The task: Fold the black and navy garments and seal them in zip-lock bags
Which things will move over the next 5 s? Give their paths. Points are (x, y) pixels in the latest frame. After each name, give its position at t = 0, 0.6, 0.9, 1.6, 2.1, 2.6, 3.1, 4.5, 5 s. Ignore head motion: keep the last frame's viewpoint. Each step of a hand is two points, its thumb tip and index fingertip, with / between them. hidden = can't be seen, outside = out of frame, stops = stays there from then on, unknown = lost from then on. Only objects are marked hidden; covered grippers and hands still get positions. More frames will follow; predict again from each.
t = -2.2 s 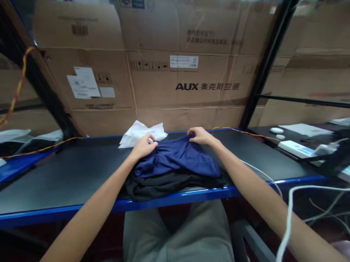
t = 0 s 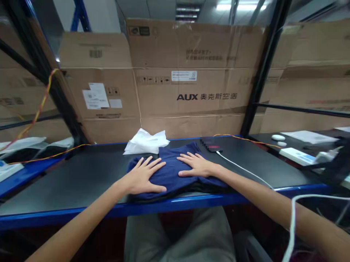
navy garment: (174, 172) (176, 170) (177, 169) (176, 173) (176, 167) (172, 163) (163, 159) (177, 164) (183, 162)
left hand: (166, 191)/(166, 163) (167, 163)/(166, 156) (165, 152)/(165, 148) (160, 164)/(167, 161) (165, 174)/(163, 172) (153, 159)/(148, 155) (151, 147)/(147, 145) (177, 158)/(181, 158) (169, 157)/(162, 149)
right hand: (179, 176)/(177, 159) (183, 151)/(184, 144) (196, 146)/(192, 144) (200, 168)/(199, 163) (203, 165)/(201, 165) (192, 152)/(190, 150) (183, 166)/(181, 161) (186, 163)/(176, 162) (192, 149)/(188, 150)

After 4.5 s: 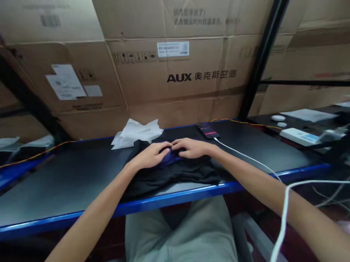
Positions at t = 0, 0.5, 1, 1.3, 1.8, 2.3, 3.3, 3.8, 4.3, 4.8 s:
navy garment: (170, 155) (177, 152) (174, 150) (168, 148) (176, 148) (177, 149) (173, 151) (178, 147) (181, 157) (182, 152)
frosted zip-lock bag: (139, 132) (139, 132) (139, 132) (139, 132) (139, 132) (139, 132) (148, 130) (155, 126) (171, 127) (167, 130)
left hand: (170, 149)/(174, 148) (160, 149)/(153, 140) unknown
right hand: (180, 153)/(169, 153) (187, 137)/(182, 139) (187, 138)/(182, 141) (185, 138)/(182, 140) (183, 141)/(181, 139) (188, 148)/(180, 141) (173, 150)/(172, 141) (181, 147)/(174, 138) (175, 144)/(170, 138) (176, 141)/(171, 133)

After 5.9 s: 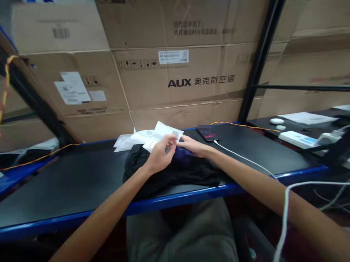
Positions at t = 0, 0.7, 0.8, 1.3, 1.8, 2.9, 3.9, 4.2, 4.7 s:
navy garment: (183, 154) hidden hidden hidden (170, 138) hidden hidden hidden hidden
frosted zip-lock bag: (164, 135) (172, 134) (173, 135) (172, 136) (167, 143) (171, 146) stops
left hand: (175, 147)/(178, 141) (183, 154)/(183, 158) (183, 154)/(184, 157) (180, 150)/(180, 153) (156, 131)/(153, 132) (165, 136)/(163, 134) (171, 142)/(170, 139) (167, 134)/(166, 137) (171, 141)/(170, 140)
right hand: (172, 146)/(170, 138) (172, 136)/(174, 129) (172, 138)/(172, 134) (174, 145)/(172, 139) (185, 132)/(180, 118) (177, 137)/(176, 133) (175, 140)/(175, 137) (175, 137)/(176, 137) (176, 141)/(178, 138)

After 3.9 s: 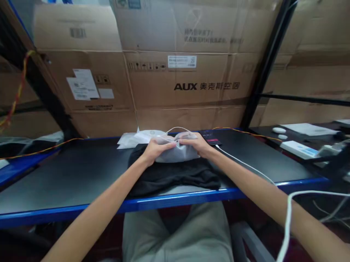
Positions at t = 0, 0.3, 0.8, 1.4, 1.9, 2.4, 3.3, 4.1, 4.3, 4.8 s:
black garment: (174, 172) (174, 172) (174, 172) (174, 172) (174, 172) (174, 172) (172, 166) (173, 165) (172, 167) (176, 165)
frosted zip-lock bag: (178, 148) (177, 147) (178, 147) (175, 137) (178, 132) stops
left hand: (176, 142)/(174, 140) (172, 135)/(171, 137) (176, 142)/(174, 141) (180, 146)/(180, 133) (178, 164)/(178, 155) (178, 166)/(178, 157) (164, 148)/(164, 146) (164, 142)/(163, 143) (163, 151)/(163, 150) (163, 181)/(161, 172)
right hand: (180, 141)/(179, 138) (179, 138)/(181, 138) (181, 142)/(182, 139) (175, 147)/(174, 135) (186, 132)/(186, 131) (168, 137)/(167, 133) (195, 145)/(193, 144) (194, 141)/(194, 140) (199, 154)/(198, 150) (204, 186)/(199, 173)

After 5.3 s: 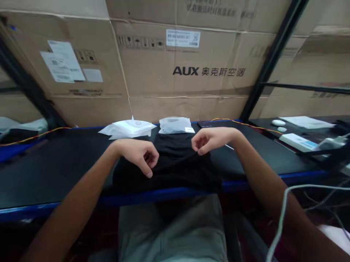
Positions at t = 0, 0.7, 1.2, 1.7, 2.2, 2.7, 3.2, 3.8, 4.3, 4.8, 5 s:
black garment: (173, 156) (167, 149) (160, 149) (167, 144) (178, 146) (174, 147) (169, 143) (183, 143) (179, 148) (174, 150) (166, 151)
left hand: (153, 177)/(150, 172) (144, 148)/(138, 146) (135, 142)/(129, 140) (164, 138)/(161, 133) (163, 135)/(158, 133) (162, 146)/(154, 138) (155, 136)/(155, 126) (175, 147)/(177, 146) (173, 147)/(173, 143) (174, 154)/(170, 141) (168, 158)/(168, 142)
right hand: (199, 156)/(199, 153) (199, 151)/(200, 147) (165, 158)/(155, 149) (164, 158)/(156, 152) (181, 134)/(178, 136) (179, 136)/(177, 139) (177, 152)/(175, 152) (185, 142)/(171, 128) (176, 141)/(168, 138) (175, 145)/(168, 139) (166, 160)/(157, 142)

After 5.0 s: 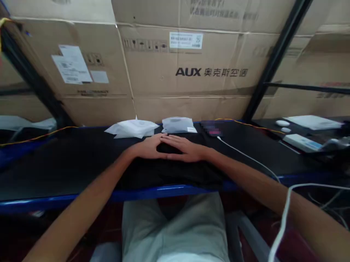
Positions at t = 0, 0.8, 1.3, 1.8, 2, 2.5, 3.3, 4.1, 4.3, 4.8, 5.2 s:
black garment: (170, 149) (172, 148) (173, 148) (173, 145) (171, 140) (172, 138) (171, 143) (176, 144) (169, 130) (160, 136) hidden
frosted zip-lock bag: (136, 128) (141, 127) (142, 138) (151, 137) (150, 137) (160, 125) (164, 125) (167, 131) (165, 130) (156, 138) (170, 138)
left hand: (171, 157)/(171, 142) (145, 133)/(147, 130) (126, 132)/(133, 134) (154, 138)/(153, 134) (154, 142)/(156, 139) (162, 140)/(163, 142) (162, 133)/(163, 134) (171, 135)/(170, 135) (159, 125)/(157, 126) (148, 117)/(152, 118) (162, 135)/(161, 139)
right hand: (169, 159)/(160, 141) (183, 149)/(161, 140) (180, 150)/(166, 148) (178, 145)/(173, 141) (176, 138)/(172, 134) (173, 139)/(171, 134) (172, 144)/(168, 140) (167, 138)/(165, 134) (174, 130)/(170, 126) (176, 129)/(178, 129) (184, 114)/(188, 121)

